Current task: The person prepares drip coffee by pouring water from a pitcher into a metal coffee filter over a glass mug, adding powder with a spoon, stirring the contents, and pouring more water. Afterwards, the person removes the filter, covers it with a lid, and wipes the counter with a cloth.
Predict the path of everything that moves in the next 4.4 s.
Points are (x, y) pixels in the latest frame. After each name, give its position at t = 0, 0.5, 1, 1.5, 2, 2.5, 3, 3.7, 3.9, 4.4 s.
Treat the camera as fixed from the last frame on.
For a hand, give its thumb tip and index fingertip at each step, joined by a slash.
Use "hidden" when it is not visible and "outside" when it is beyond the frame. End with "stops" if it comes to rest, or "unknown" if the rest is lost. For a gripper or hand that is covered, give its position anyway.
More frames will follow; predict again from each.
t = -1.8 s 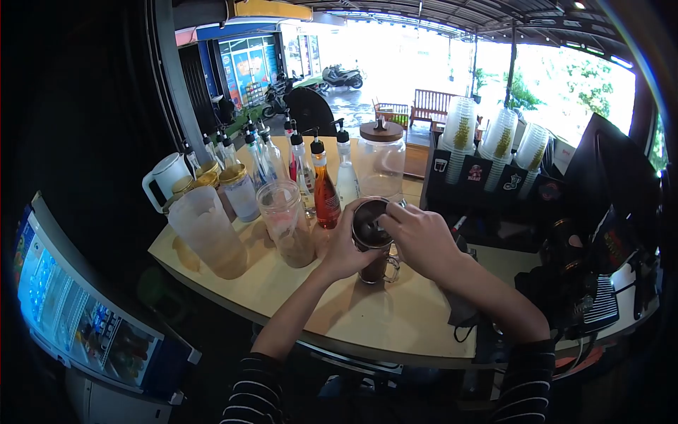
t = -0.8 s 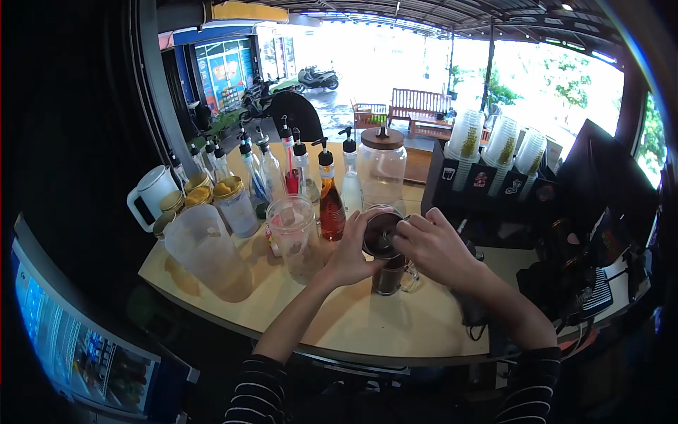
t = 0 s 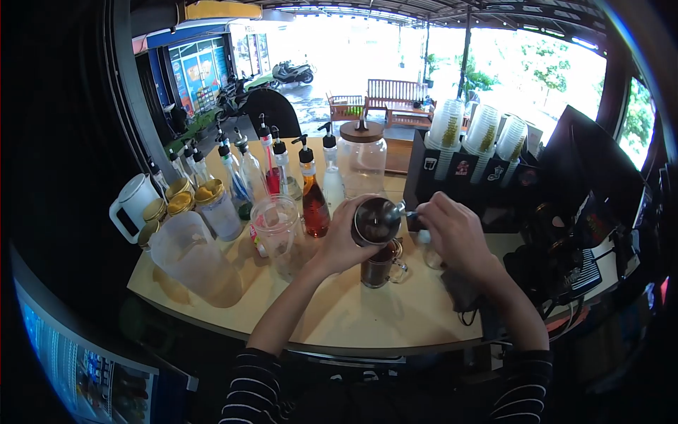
metal coffee filter: (376, 222) (381, 215) (377, 221) (378, 226) (383, 226) stops
metal spoon: (406, 213) (408, 258) (403, 262) (411, 273) stops
small steel pitcher: (433, 255) (433, 255) (433, 255) (444, 246) (452, 230) (431, 201) (410, 189) (400, 193) (399, 193) (414, 188)
left hand: (383, 245)/(375, 197) (395, 234)/(374, 193) (389, 242)/(369, 201) (390, 249)/(370, 204) (397, 246)/(376, 204) (396, 249)/(373, 207) stops
right hand: (425, 227)/(422, 219) (420, 270)/(415, 259) (415, 276)/(409, 265) (462, 245)/(462, 248) (469, 221)/(475, 228) (443, 186)/(455, 183) (416, 175)/(426, 167) (402, 181)/(415, 172) (401, 181)/(413, 173) (417, 173)/(427, 165)

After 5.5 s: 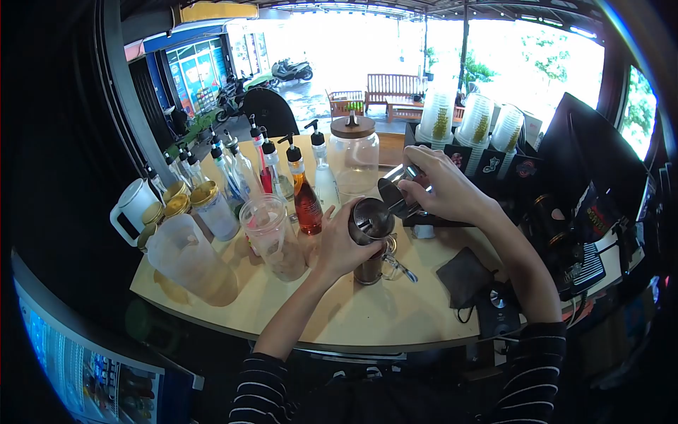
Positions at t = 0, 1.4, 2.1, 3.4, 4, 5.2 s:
metal coffee filter: (372, 219) (363, 207) (365, 213) (367, 217) (368, 216) (370, 193)
metal spoon: (404, 269) (404, 269) (404, 269) (399, 263) (407, 255) (413, 243)
small steel pitcher: (402, 191) (437, 198) (431, 243) (440, 240) stops
left hand: (382, 243)/(363, 200) (378, 228)/(352, 190) (381, 233)/(351, 196) (384, 235)/(355, 202) (386, 234)/(357, 200) (385, 207)/(360, 177)
right hand: (403, 184)/(415, 171) (454, 183)/(466, 186) (450, 228)/(456, 233) (404, 274)/(406, 265) (411, 267)/(414, 266) (417, 262)/(416, 258)

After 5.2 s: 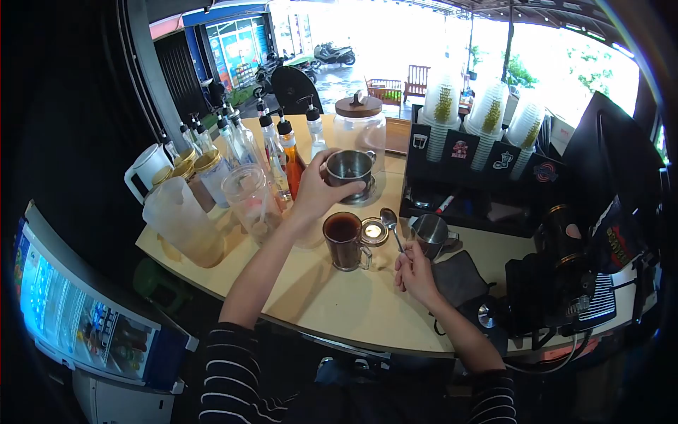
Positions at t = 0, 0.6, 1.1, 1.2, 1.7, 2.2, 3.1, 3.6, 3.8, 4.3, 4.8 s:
metal coffee filter: (350, 172) (373, 212) (372, 222) stops
metal spoon: (395, 233) (401, 231) (397, 231) (395, 235) (389, 260) (382, 276) (388, 277) stops
glass mug of coffee: (343, 241) (343, 241) (343, 241) (343, 241) (344, 239) (344, 238) (390, 241) (486, 251) (497, 246) stops
left hand: (361, 188)/(342, 154) (368, 223)/(378, 187) (360, 226)/(370, 194) (356, 206)/(358, 184) (352, 257)/(336, 214) (356, 257)/(346, 223) (400, 267)/(396, 224) (499, 274)/(494, 232) (508, 263)/(503, 227) (508, 257)/(503, 226) (505, 255)/(497, 220)
right hand: (400, 256)/(400, 251) (403, 252)/(403, 246) (401, 255)/(401, 248) (401, 258)/(399, 249) (413, 276)/(403, 262) (389, 293)/(393, 276) (420, 297)/(434, 282) (423, 306)/(434, 287) stops

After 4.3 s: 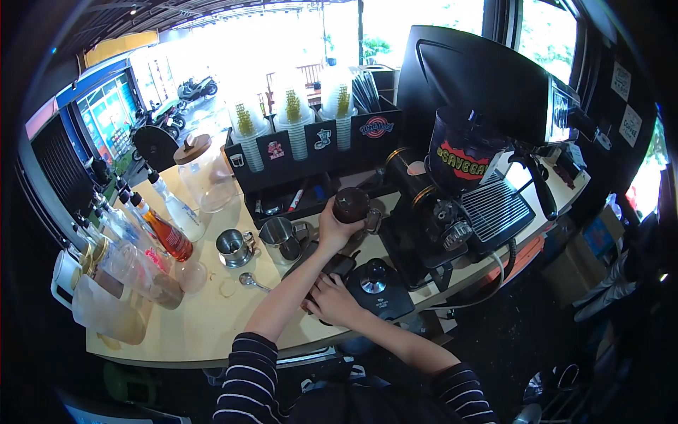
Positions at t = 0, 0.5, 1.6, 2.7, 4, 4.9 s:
metal coffee filter: (234, 248) (234, 248) (214, 229) (256, 229) stops
small steel pitcher: (280, 238) (280, 238) (281, 240) (267, 253) stops
round metal filter lid: (233, 256) (233, 256) (233, 256) (235, 251) (237, 223) (250, 218)
left hand: (364, 222)/(347, 196) (362, 221)/(340, 194) (223, 238)/(198, 215) (248, 256)/(236, 235) (256, 234)/(230, 214) (274, 251)/(244, 221)
right hand: (307, 304)/(308, 282) (305, 304)/(308, 282) (297, 230)/(298, 218) (297, 243)/(301, 226) (302, 259)/(303, 248) (303, 284)/(306, 264)

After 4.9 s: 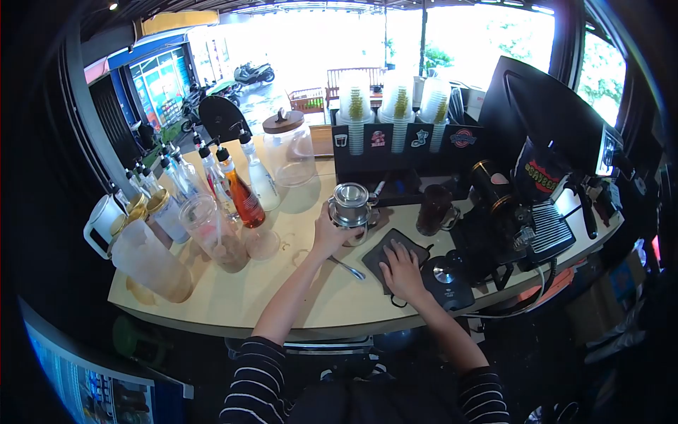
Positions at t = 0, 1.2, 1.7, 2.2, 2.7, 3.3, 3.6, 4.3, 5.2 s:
metal coffee filter: (350, 209) (399, 193) stops
metal spoon: (349, 268) (349, 268) (349, 268) (349, 268) (337, 275) (248, 290) (245, 289) (244, 283) (244, 283)
small steel pitcher: (353, 231) (396, 212) stops
round metal filter lid: (350, 195) (401, 180) stops
dark gray cloth: (392, 260) (392, 260) (392, 260) (392, 260) (377, 258) (289, 236) (335, 243) (368, 270) (291, 281)
small white folded tissue: hidden (357, 213) (363, 211) (435, 248) (428, 247) stops
tall clear plastic powder container: (215, 233) (215, 233) (215, 233) (215, 233) (215, 233) (215, 233) (215, 233) (203, 236) (195, 276)
left hand: (364, 230)/(336, 198) (403, 212)/(380, 178) (360, 218)/(360, 212) (432, 252)/(436, 244) (329, 273)/(334, 268) (246, 294)/(249, 289) (241, 291)/(244, 285) (219, 248)/(189, 236) (210, 295)/(184, 275)

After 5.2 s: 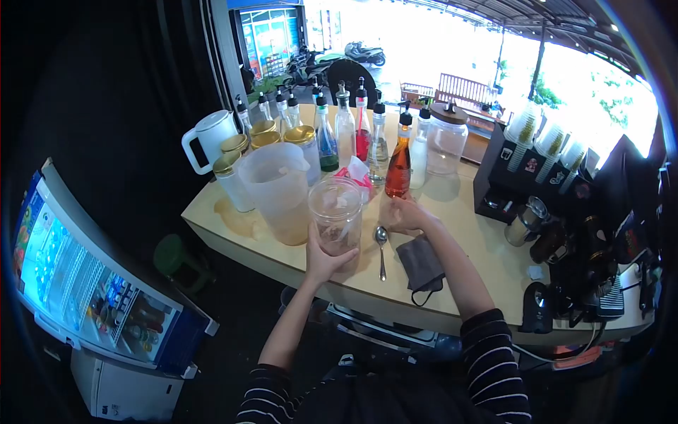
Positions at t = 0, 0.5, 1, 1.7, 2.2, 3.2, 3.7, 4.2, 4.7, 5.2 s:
tall clear plastic powder container: (337, 225) (340, 222) (338, 220) (454, 216) (529, 246) (535, 243) stops
round clear plastic lid: (395, 216) (346, 182) (335, 187) (476, 197) (550, 230) (555, 223) stops
large translucent plastic pitcher: (281, 194) (281, 194) (281, 194) (281, 194) (281, 194) (281, 194) (281, 194) (284, 193) (334, 189) (473, 216)
left hand: (357, 250)/(327, 220) (357, 251)/(329, 216) (357, 249)/(325, 215) (458, 248)/(438, 195) (523, 279)/(516, 236) (516, 270)/(502, 228) (244, 196)/(229, 183) (238, 165)/(243, 178) (284, 159)/(284, 176) (450, 178)/(450, 185)
right hand: (390, 232)/(388, 202) (360, 204)/(329, 153) (337, 220)/(332, 181) (481, 219)/(467, 170) (543, 255)/(551, 212) (537, 209)/(557, 192) (317, 232)/(331, 198) (280, 226)/(312, 191) (352, 256)/(390, 219) (470, 300)/(496, 274)

